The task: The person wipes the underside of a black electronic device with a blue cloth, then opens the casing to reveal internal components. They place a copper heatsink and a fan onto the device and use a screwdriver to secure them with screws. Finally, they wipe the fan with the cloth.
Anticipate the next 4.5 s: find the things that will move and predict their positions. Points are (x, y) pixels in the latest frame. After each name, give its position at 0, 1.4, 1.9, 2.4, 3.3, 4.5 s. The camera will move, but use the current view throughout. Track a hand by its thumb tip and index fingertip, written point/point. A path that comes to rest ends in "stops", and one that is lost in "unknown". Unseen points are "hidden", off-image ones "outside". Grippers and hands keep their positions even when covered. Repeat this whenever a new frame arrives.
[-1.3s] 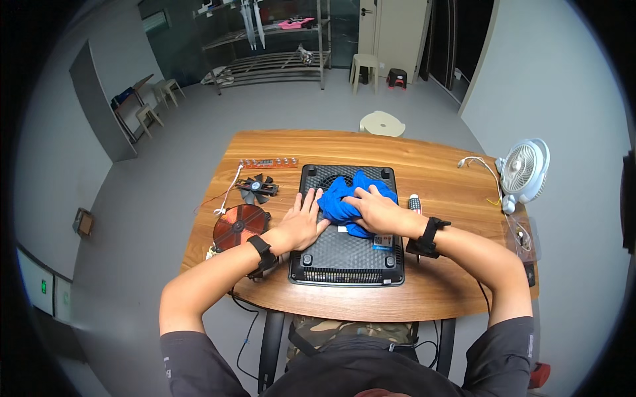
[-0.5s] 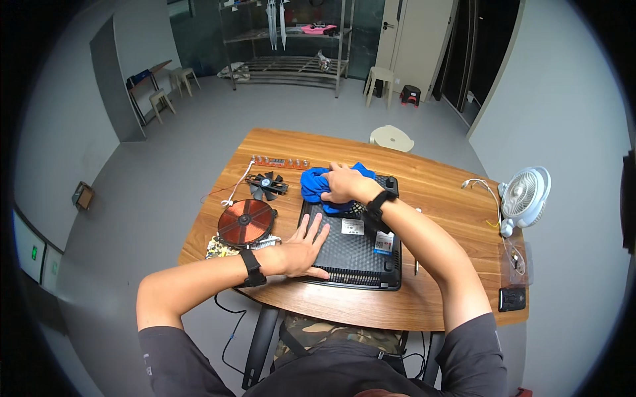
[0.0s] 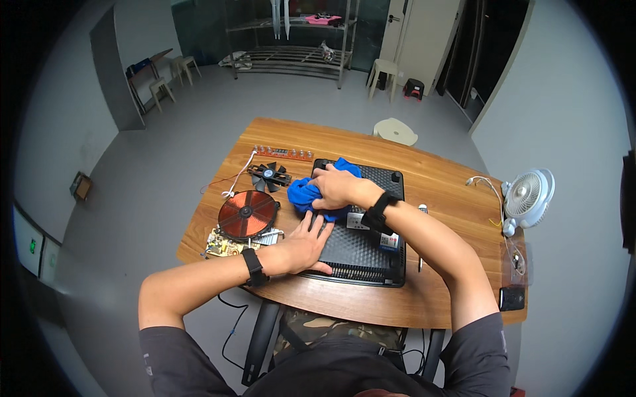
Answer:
blue cloth: (318, 192) (386, 192) (381, 243) (378, 261) (347, 256) (304, 243)
left hand: (332, 272)/(328, 222) (324, 274)/(325, 219) (322, 273)/(326, 218) (325, 274)/(328, 221) (333, 257)/(330, 220) (294, 260)/(294, 221)
right hand: (315, 205)/(311, 185) (385, 197)/(393, 180) (390, 265)/(386, 238) (372, 283)/(359, 277) (351, 281)/(333, 276) (320, 271)/(295, 254)

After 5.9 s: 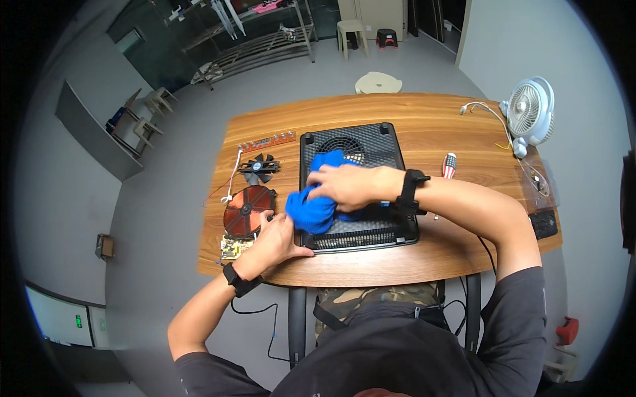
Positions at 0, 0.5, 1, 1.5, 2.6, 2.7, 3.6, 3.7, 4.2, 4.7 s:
blue cloth: (318, 198) (339, 152) (466, 144) (476, 152) (485, 160) stops
black plastic casing with vent grille: (356, 189) (356, 189) (356, 189) (356, 189) (355, 186) (355, 186) (342, 175) (343, 173) (327, 172) (260, 170)
left hand: (311, 257)/(300, 205) (311, 256)/(299, 204) (313, 256)/(300, 203) (307, 257)/(295, 204) (325, 225)/(305, 191) (324, 224)/(303, 191) (328, 162)/(307, 139) (359, 148)/(326, 115) (354, 145)/(325, 97) (221, 150)/(221, 123)
right hand: (338, 204)/(310, 199) (352, 153)/(338, 152) (483, 147)/(469, 127) (476, 159)/(481, 137) (379, 133)/(389, 126) (380, 132)/(387, 125) (357, 88)/(360, 76) (359, 89)/(361, 76) (336, 75)/(339, 66) (312, 181)/(327, 180)

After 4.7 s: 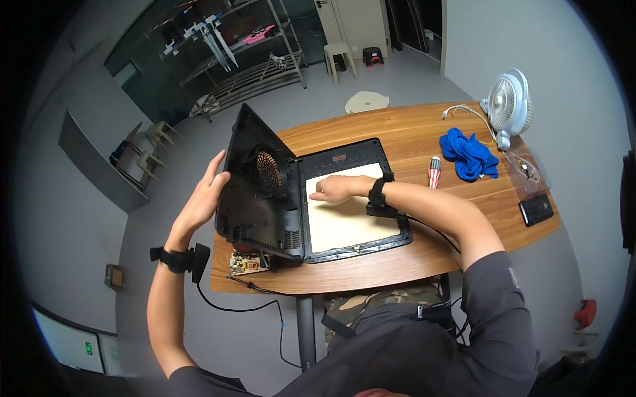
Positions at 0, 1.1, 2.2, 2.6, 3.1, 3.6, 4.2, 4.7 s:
black plastic casing with vent grille: (260, 189) (321, 183) (347, 199) stops
round copper coil: (252, 229) (252, 229) (252, 229) (252, 229) (252, 229) (252, 229) (252, 229) (239, 231)
left hand: (226, 173)/(224, 151) (264, 208)/(261, 179) (296, 217)/(288, 198) (300, 216)/(289, 196) (303, 218)/(289, 199) (307, 223)/(288, 201) (305, 223)/(289, 201) (272, 219)/(270, 212)
right hand: (309, 198)/(323, 197) (364, 173)/(381, 170) (386, 188)/(402, 187) (390, 187)/(406, 186) (392, 188)/(399, 184) (394, 189)/(403, 182) (392, 190)/(401, 183) (390, 183)/(417, 179)

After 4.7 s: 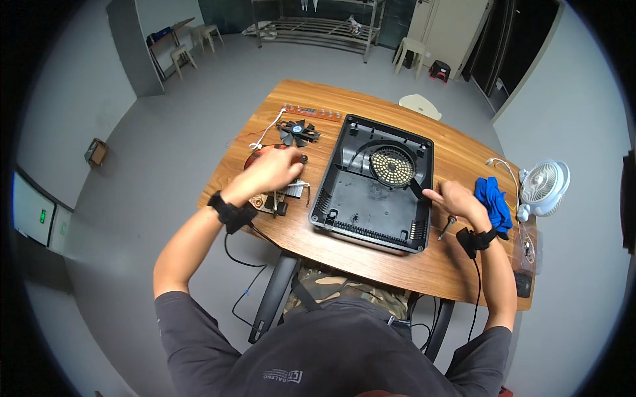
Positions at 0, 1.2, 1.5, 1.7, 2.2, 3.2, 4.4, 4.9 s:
round copper coil: (266, 161) (272, 168) (273, 170) (274, 172) (273, 171) (273, 157) (292, 111) (375, 121)
cream circuit board with power cord: (270, 200) (270, 200) (270, 200) (270, 200) (270, 200) (258, 196) (264, 171) (339, 182)
left hand: (299, 165)/(299, 157) (251, 168)/(244, 175) (248, 166)/(244, 176) (247, 167)/(244, 177) (244, 166)/(244, 177) (230, 216)/(242, 178) (240, 185)/(240, 153) (309, 192)/(312, 158)
right hand: (423, 192)/(445, 202) (291, 184)/(296, 151) (293, 176)/(295, 148) (289, 175)/(298, 162) (286, 158)/(295, 162) (292, 144)/(302, 143) (319, 98)/(320, 107) (406, 116)/(409, 123)

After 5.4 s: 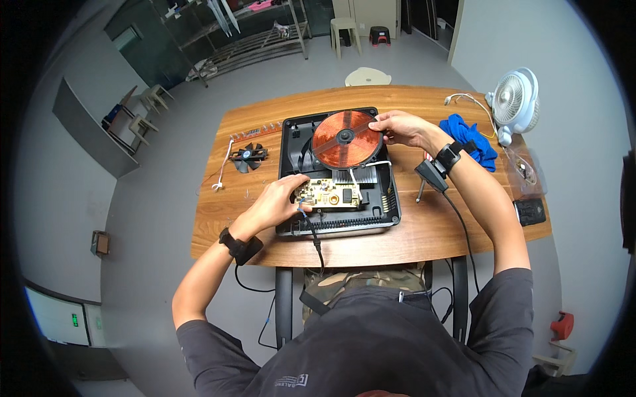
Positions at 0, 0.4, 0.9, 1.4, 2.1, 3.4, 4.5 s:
round copper coil: (347, 138) (348, 144) (350, 151) (349, 153) stops
screwdriver with stars-and-stripes handle: (424, 179) (424, 179) (424, 179) (424, 179) (424, 179) (434, 172) (314, 119)
left hand: (309, 210)/(306, 179) (311, 214)/(308, 183) (309, 217)/(312, 180) (303, 214)/(310, 176) (305, 212)/(309, 173) (230, 206)/(230, 202) (247, 198)/(244, 194)
right hand: (369, 124)/(374, 127) (366, 131)/(374, 133) (368, 138)/(375, 140) (371, 143)/(370, 130) (380, 134)/(381, 119) (427, 148)/(443, 142) (332, 88)/(351, 85)

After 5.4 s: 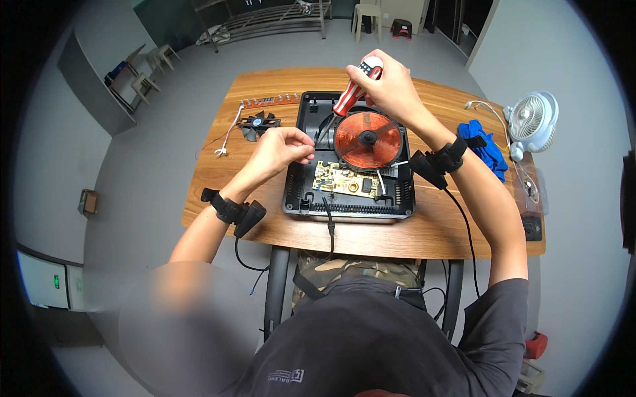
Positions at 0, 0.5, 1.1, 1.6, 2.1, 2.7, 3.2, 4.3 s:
screwdriver with stars-and-stripes handle: (350, 96) (353, 96) (359, 91) (360, 98) (367, 107) (353, 111) (334, 111) (333, 114)
small metal screw: (314, 148) (314, 144) (308, 131) (311, 134) (329, 147) (327, 157) (319, 157) (312, 157)
left hand: (310, 147)/(311, 146) (312, 145)/(312, 144) (304, 133)/(304, 129) (311, 142)/(310, 127) (305, 176)/(315, 149) (310, 194)/(321, 161) stops
right hand: (346, 69)/(362, 75) (349, 70)/(362, 76) (362, 65)/(370, 74) (365, 75)/(366, 84) (366, 82)/(374, 89) (358, 95)/(371, 101) (350, 95)/(363, 99) (336, 112)/(345, 105)

